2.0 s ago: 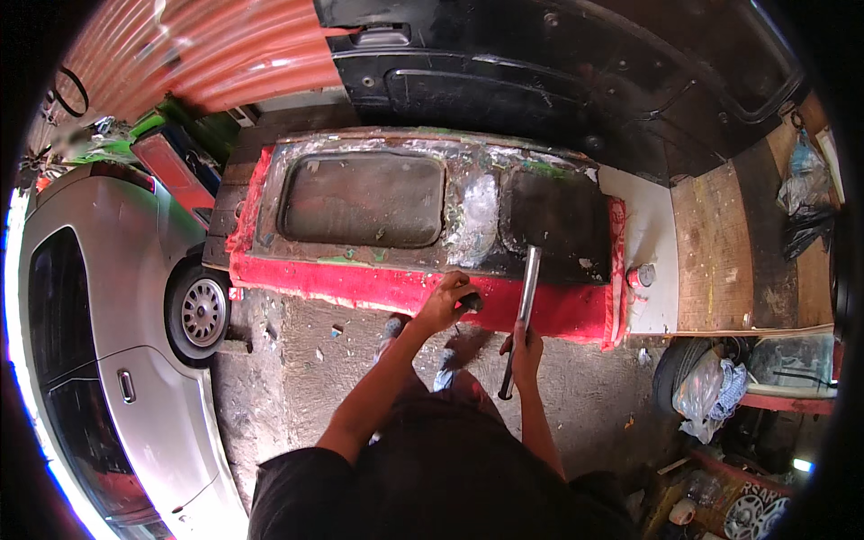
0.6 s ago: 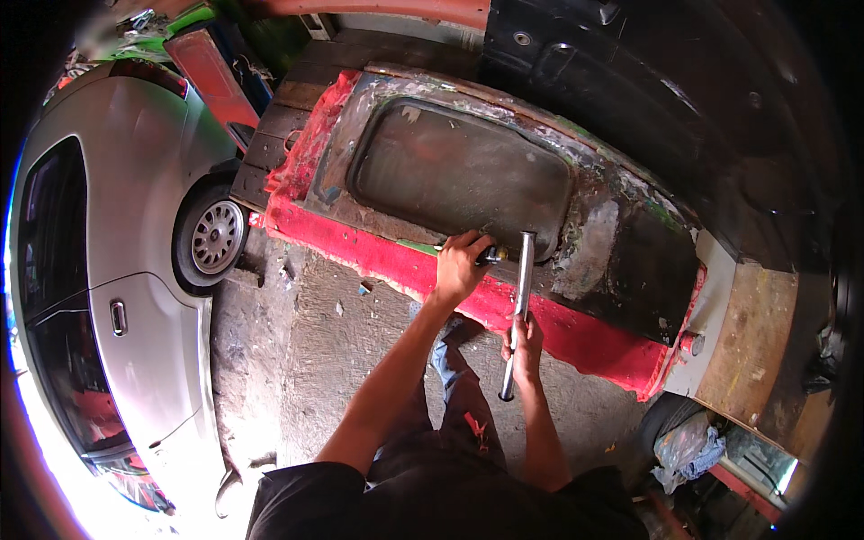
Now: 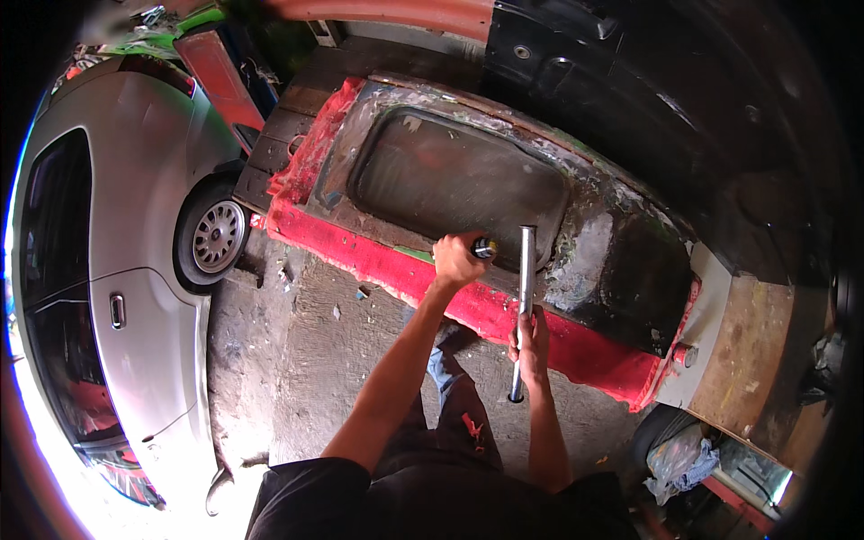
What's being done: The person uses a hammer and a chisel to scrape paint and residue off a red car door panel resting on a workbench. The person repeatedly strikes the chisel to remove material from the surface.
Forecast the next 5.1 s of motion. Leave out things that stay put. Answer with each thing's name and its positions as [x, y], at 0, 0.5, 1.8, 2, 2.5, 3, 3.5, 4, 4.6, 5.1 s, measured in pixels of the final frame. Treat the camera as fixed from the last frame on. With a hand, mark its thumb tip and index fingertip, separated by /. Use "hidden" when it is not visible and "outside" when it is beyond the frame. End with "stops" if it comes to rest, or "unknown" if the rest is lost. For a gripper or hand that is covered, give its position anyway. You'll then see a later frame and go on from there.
chisel with black and yellow handle: [481, 248] [475, 246] [473, 231] [457, 231] [471, 240] [469, 238] [468, 235] [470, 233] [451, 234] [454, 229]
silver metal pipe: [524, 312] [501, 291] [553, 291] [537, 304] [533, 301] [575, 215] [585, 208] [580, 198] [576, 217] [527, 255]
left hand: [491, 251]/[483, 236] [485, 248]/[473, 233] [483, 244]/[479, 224] [472, 247]/[468, 228] [487, 251]/[485, 247] [486, 246]/[475, 250] [485, 244]/[473, 247] [485, 244]/[474, 247] [473, 239]/[462, 249] [475, 237]/[465, 244]
right hand: [524, 313]/[518, 313] [495, 292]/[497, 294] [555, 284]/[546, 295] [537, 298]/[529, 301] [531, 297]/[524, 301] [569, 217]/[562, 222] [583, 208]/[574, 207] [571, 200]/[564, 204] [569, 217]/[571, 217] [521, 255]/[522, 260]

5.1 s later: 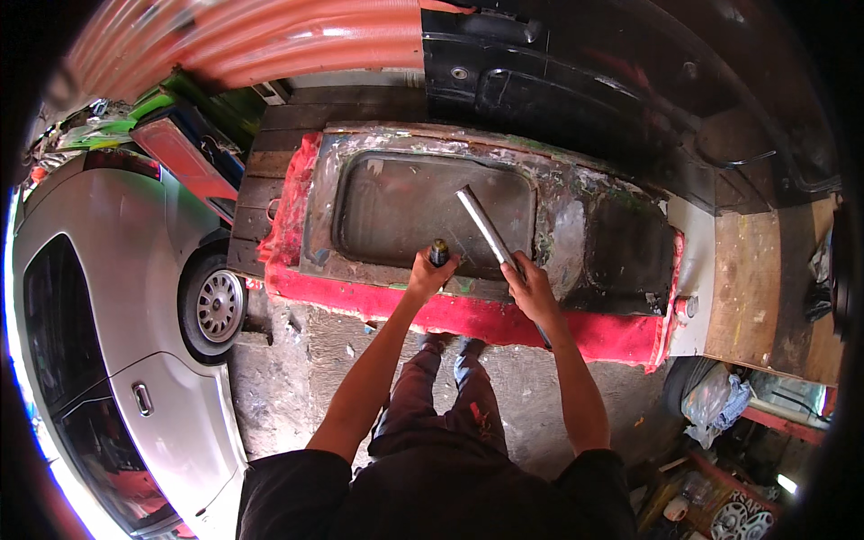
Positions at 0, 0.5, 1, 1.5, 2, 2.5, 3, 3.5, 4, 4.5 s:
silver metal pipe: [509, 263] [497, 266] [531, 243] [499, 253] [495, 267] [490, 267] [520, 239] [515, 237] [544, 243] [549, 244]
right hand: [503, 266]/[505, 268] [494, 269]/[505, 254] [526, 244]/[525, 245] [492, 255]/[497, 253] [492, 268]/[503, 263] [489, 272]/[499, 264] [515, 241]/[519, 244] [512, 240]/[513, 242] [539, 242]/[539, 240] [541, 247]/[539, 251]

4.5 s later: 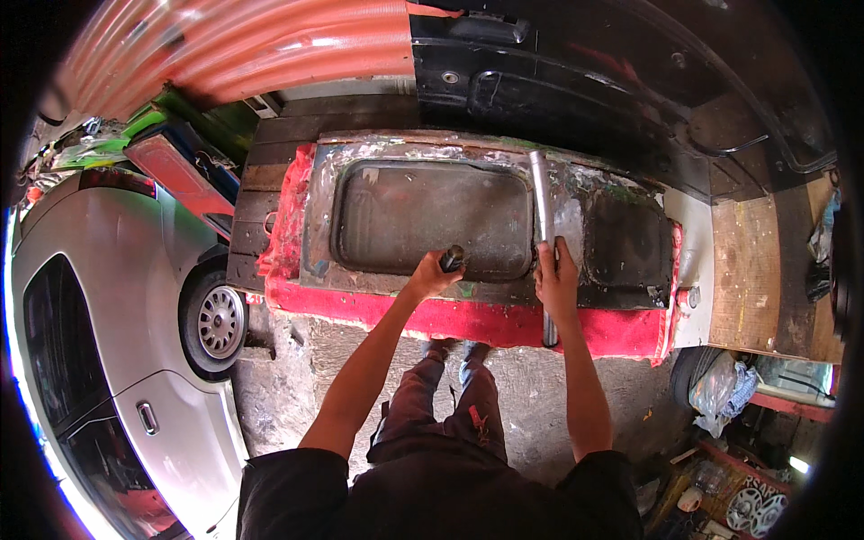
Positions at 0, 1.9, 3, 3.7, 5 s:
chisel with black and yellow handle: [451, 259] [460, 271] [414, 251] [420, 253] [413, 265]
silver metal pipe: [548, 243] [552, 291] [503, 305] [470, 252] [472, 174]
left hand: [464, 272]/[455, 271] [467, 288]/[461, 282] [433, 252]/[425, 261] [438, 257]/[430, 263] [430, 264]/[422, 274]
right hand: [541, 246]/[538, 251] [544, 292]/[539, 293] [498, 299]/[496, 307] [465, 253]/[474, 251] [467, 179]/[476, 187]

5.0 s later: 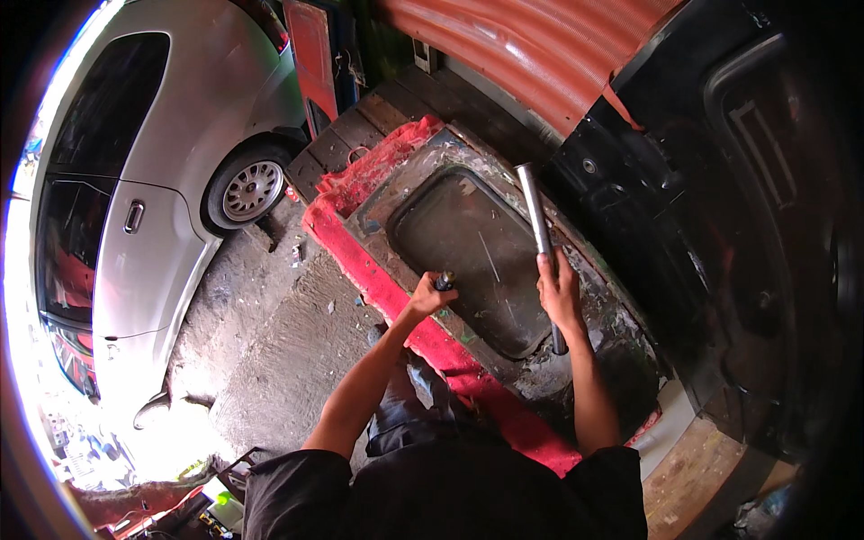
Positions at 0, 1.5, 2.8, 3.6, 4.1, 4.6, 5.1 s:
chisel with black and yellow handle: [443, 282] [451, 275] [438, 263] [447, 274] [446, 284] [441, 264] [441, 266]
silver metal pipe: [545, 255] [498, 282] [504, 282] [497, 292] [490, 297] [522, 265] [522, 256]
left hand: [456, 292]/[444, 294] [463, 285]/[448, 289] [451, 275]/[439, 278] [459, 286]/[444, 287] [454, 296]/[444, 295] [456, 275]/[443, 278] [455, 280]/[442, 281]
right hand: [539, 257]/[540, 267] [502, 279]/[515, 280] [502, 284]/[508, 293] [496, 290]/[507, 291] [491, 297]/[501, 297] [519, 268]/[519, 278] [523, 258]/[524, 268]

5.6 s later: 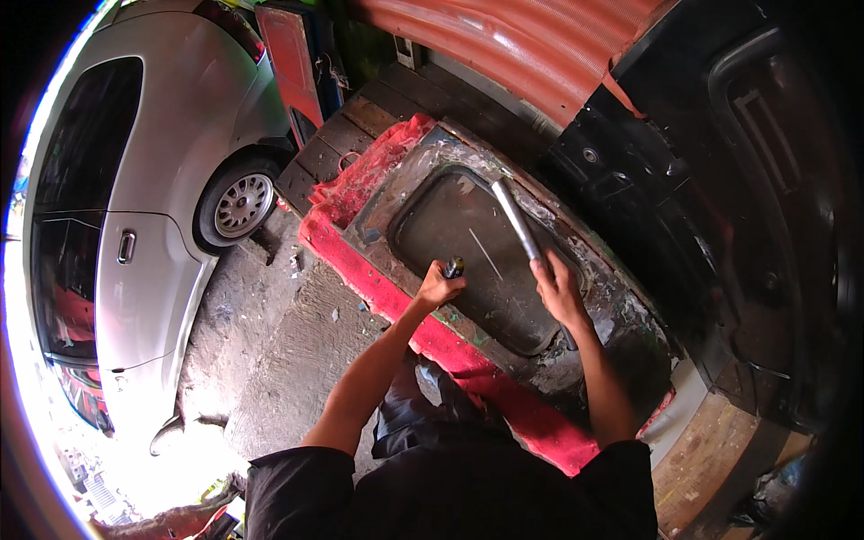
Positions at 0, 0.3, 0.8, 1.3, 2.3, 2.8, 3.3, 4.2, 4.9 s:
chisel with black and yellow handle: [452, 270] [453, 277] [433, 259] [441, 264] [447, 265] [454, 269] [456, 270] [445, 260] [441, 264]
silver metal pipe: [536, 261] [504, 292] [525, 282] [515, 266] [517, 275] [501, 281] [527, 266] [521, 281] [524, 263]
left hand: [465, 283]/[452, 286] [465, 289]/[450, 292] [450, 272]/[439, 276] [455, 276]/[442, 281] [462, 279]/[448, 282] [464, 282]/[447, 283] [466, 284]/[449, 284] [459, 274]/[446, 277] [457, 276]/[445, 281]
right hand: [533, 262]/[537, 269] [508, 289]/[517, 287] [522, 281]/[527, 291] [511, 269]/[516, 277] [513, 276]/[518, 286] [505, 284]/[512, 286] [515, 276]/[518, 279] [516, 283]/[519, 293] [520, 267]/[523, 276]

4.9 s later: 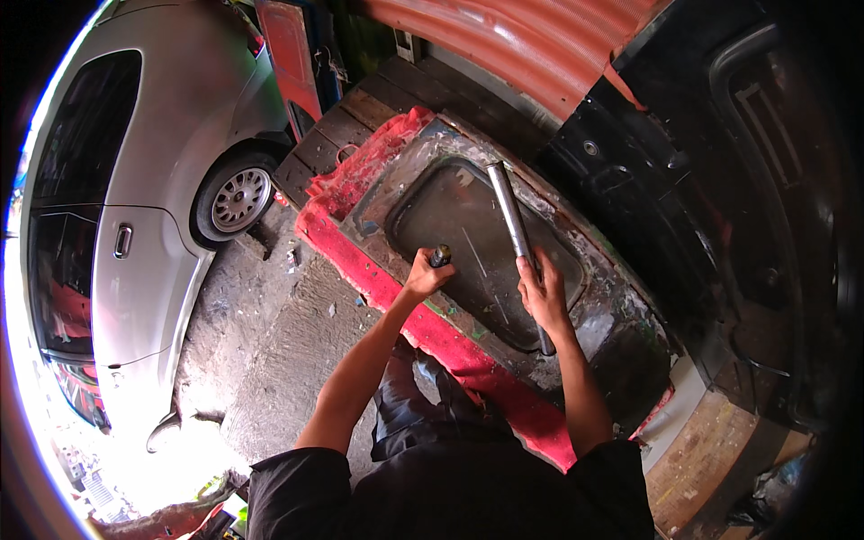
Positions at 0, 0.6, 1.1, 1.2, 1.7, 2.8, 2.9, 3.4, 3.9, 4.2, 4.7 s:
chisel with black and yellow handle: [439, 256] [442, 257] [446, 259] [449, 264] [444, 263] [413, 264] [404, 262] [357, 267] [379, 259] [393, 261] [415, 284]
silver metal pipe: [524, 255] [521, 267] [519, 267] [517, 265] [531, 262] [539, 261] [536, 269] [496, 320] [467, 342] [439, 354] [429, 333]
left hand: [455, 269]/[444, 274] [457, 268]/[445, 275] [459, 272]/[445, 277] [459, 274]/[446, 280] [458, 277]/[446, 280] [433, 270]/[426, 276] [424, 266]/[420, 269] [360, 265]/[360, 256] [392, 270]/[392, 262] [403, 280]/[405, 274] [417, 301]/[421, 294]
right hand: [520, 260]/[523, 269] [518, 270]/[522, 279] [515, 271]/[517, 282] [515, 269]/[518, 280] [525, 266]/[526, 275] [534, 264]/[530, 273] [530, 273]/[527, 281] [495, 319]/[493, 324] [462, 338]/[460, 343] [437, 349]/[434, 355] [420, 336]/[428, 340]

